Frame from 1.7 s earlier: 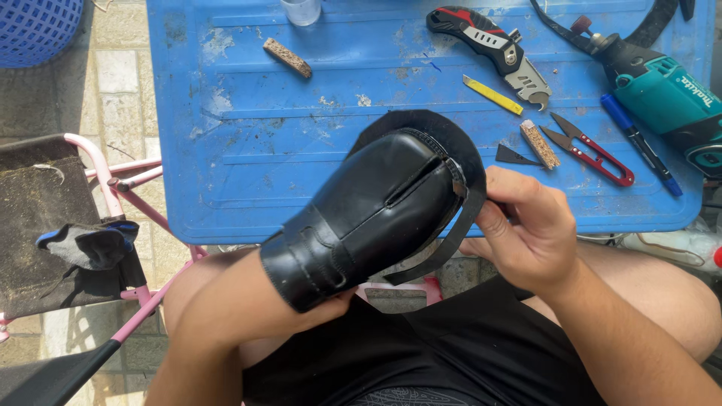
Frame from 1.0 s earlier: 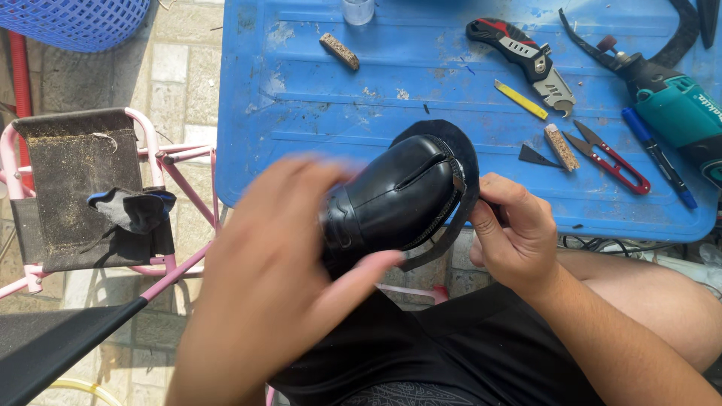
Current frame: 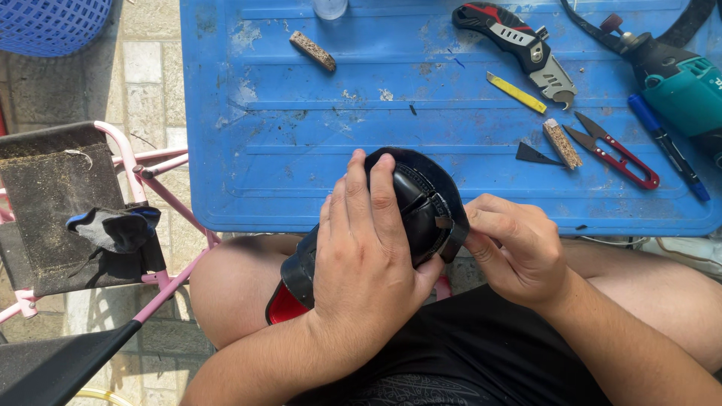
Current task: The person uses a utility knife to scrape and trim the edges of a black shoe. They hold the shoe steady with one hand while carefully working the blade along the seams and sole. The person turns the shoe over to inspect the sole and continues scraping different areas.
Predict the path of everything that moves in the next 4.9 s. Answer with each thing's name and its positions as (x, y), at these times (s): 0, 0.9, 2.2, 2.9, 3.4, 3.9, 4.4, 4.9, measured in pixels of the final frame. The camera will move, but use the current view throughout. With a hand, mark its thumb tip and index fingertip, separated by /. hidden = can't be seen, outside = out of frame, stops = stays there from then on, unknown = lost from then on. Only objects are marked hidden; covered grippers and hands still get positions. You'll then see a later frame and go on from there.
black leather loafer with red lining: (367, 231) (365, 235) (366, 242) stops
left hand: (437, 257)/(378, 156) (439, 253)/(377, 163) (438, 269)/(381, 173) (440, 277)/(382, 176) (440, 281)/(384, 179) (440, 282)/(384, 177) (441, 281)/(379, 176) (442, 285)/(381, 182)
right hand: (458, 230)/(456, 217) (464, 229)/(456, 215) (468, 228)/(449, 214) (467, 231)/(451, 220) (467, 230)/(451, 223) (468, 229)/(451, 219) (474, 231)/(451, 215) (467, 230)/(445, 214)

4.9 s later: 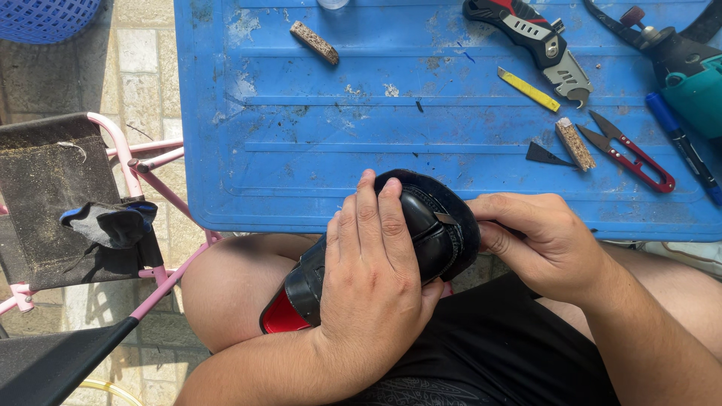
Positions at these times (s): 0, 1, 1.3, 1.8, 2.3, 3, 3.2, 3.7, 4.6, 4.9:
black leather loafer with red lining: (370, 246) (370, 250) (369, 251) (356, 252) (298, 256) (303, 255) stops
slim snap-off utility knife: (447, 219) (444, 217) (443, 215) (433, 223) (384, 239) (396, 238) (396, 236) (394, 236) (395, 234) (396, 230)
left hand: (445, 287)/(385, 181) (442, 291)/(387, 188) (441, 290)/(390, 189) (376, 275)/(350, 195) (353, 271)/(318, 209) (389, 263)/(332, 198) (392, 264)/(333, 201) (391, 264)/(332, 203) (393, 265)/(338, 210) (389, 268)/(338, 212)
right hand: (472, 231)/(450, 214) (471, 228)/(448, 214) (468, 227)/(446, 213) (457, 236)/(437, 203) (406, 252)/(388, 231) (419, 249)/(406, 232) (419, 246)/(409, 234) (415, 246)/(404, 236) (420, 245)/(401, 232) (424, 245)/(404, 228)

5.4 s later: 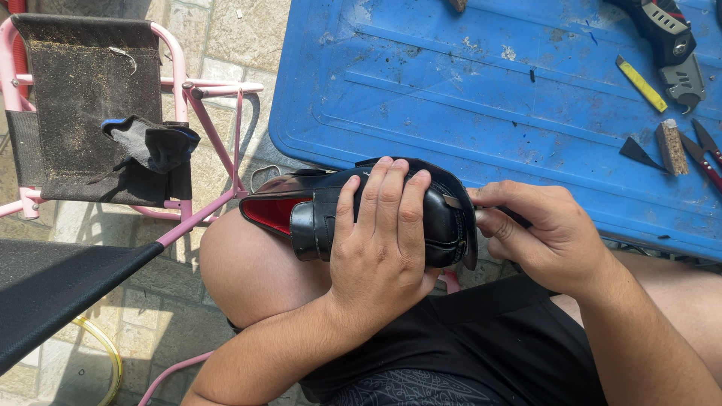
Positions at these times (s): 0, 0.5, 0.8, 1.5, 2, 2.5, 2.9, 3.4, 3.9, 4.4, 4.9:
black leather loafer with red lining: (361, 213) (365, 211) (370, 219) (384, 178) (366, 187) stops
slim snap-off utility knife: (453, 202) (457, 197) (477, 212) (500, 200) (479, 241) (482, 241) (484, 244) (485, 244) (485, 241) (485, 239) (481, 236)
left hand: (433, 242)/(419, 173) (409, 256)/(397, 172) (388, 249)/(404, 174) (447, 227)/(455, 166) (473, 250)/(447, 176) (488, 249)/(449, 174) (492, 249)/(452, 179) (491, 251)/(453, 184) (487, 249)/(453, 185) stops
right hand: (480, 221)/(463, 204) (483, 216)/(467, 204) (506, 229)/(494, 211) (509, 223)/(505, 203) (488, 253)/(488, 236) (495, 251)/(496, 235) (495, 253)/(494, 239) (499, 255)/(493, 237) (499, 250)/(492, 236) (503, 247)/(492, 228) (503, 242)/(490, 225)

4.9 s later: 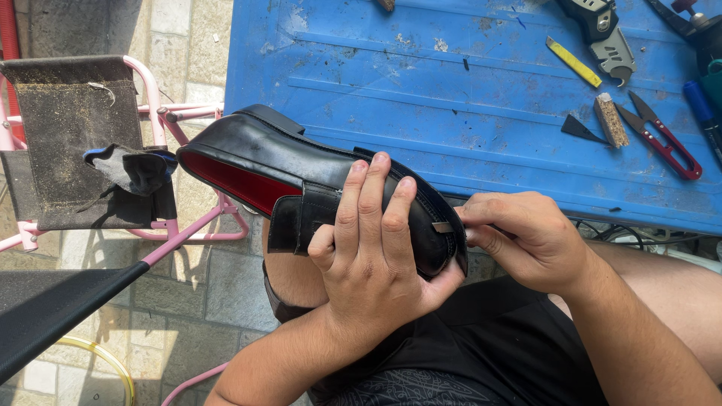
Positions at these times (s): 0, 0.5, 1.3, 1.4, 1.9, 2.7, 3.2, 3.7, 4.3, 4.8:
slim snap-off utility knife: (444, 227) (442, 226) (445, 240) (444, 239) (444, 238) (441, 241) (441, 239) (447, 240) (444, 233) (440, 230)
left hand: (448, 242)/(403, 181) (451, 242)/(401, 184) (439, 284)/(356, 154) (436, 285)/(358, 155) (434, 288)/(359, 157) (429, 295)/(367, 161) (430, 292)/(368, 161) (431, 291)/(373, 164) stops
right hand: (467, 231)/(451, 215) (465, 228)/(449, 212) (468, 249)/(454, 224) (469, 247)/(454, 224) (467, 244)/(450, 221) (462, 247)/(451, 227) (461, 246)/(444, 225) (469, 248)/(449, 223) (470, 242)/(448, 216) (470, 238)/(445, 214)

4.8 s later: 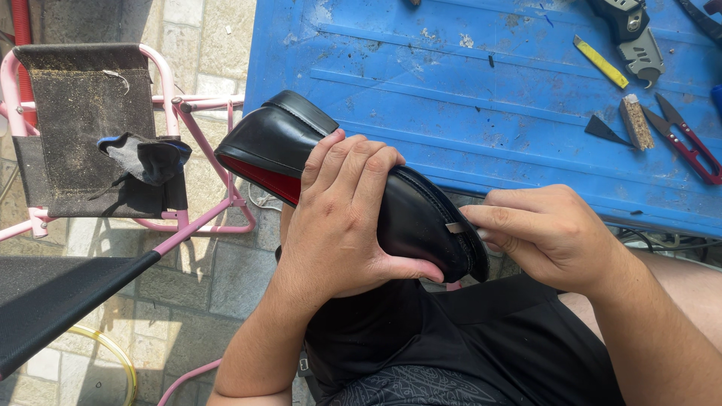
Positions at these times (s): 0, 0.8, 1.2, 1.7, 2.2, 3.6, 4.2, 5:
slim snap-off utility knife: (456, 228) (452, 221) (449, 218) (449, 234) (450, 227) (446, 223) stops
left hand: (446, 288)/(395, 157) (446, 296)/(400, 164) (440, 295)/(405, 153) (442, 289)/(382, 149) (442, 289)/(386, 155) (442, 295)/(395, 168) (439, 301)/(398, 172) (435, 276)/(399, 167)
right hand: (486, 237)/(461, 213) (478, 235)/(447, 206) (477, 232)/(449, 205) (475, 241)/(458, 218) (479, 234)/(459, 209) (480, 230)/(448, 206) stops

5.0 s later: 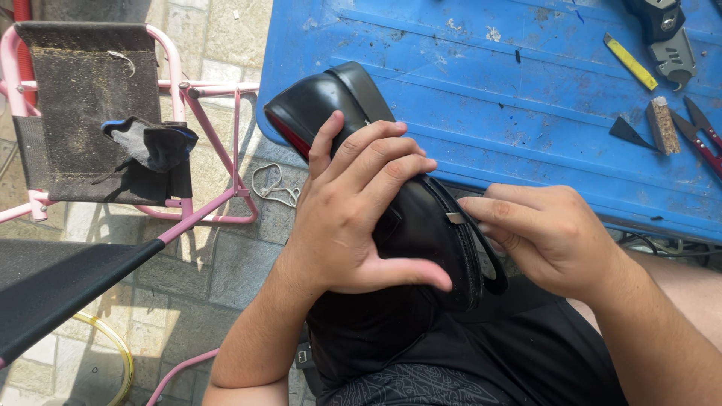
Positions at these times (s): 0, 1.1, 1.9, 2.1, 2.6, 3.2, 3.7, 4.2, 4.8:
slim snap-off utility knife: (456, 218) (444, 212) (444, 217) (448, 215) (446, 208) (443, 201) (442, 196) (441, 192) (440, 189)
left hand: (451, 275)/(418, 163) (373, 60)/(346, 11) (398, 66)/(358, 50) (400, 69)/(358, 58) (401, 69)/(358, 57) (403, 70)/(360, 55) (406, 71)/(363, 56) stops
right hand: (494, 228)/(460, 201) (462, 226)/(452, 199) (466, 225)/(452, 203) (466, 222)/(455, 202) (464, 217)/(452, 197) (461, 211)/(449, 191) (460, 204)/(446, 185) (460, 199)/(443, 185) (460, 198)/(441, 182)

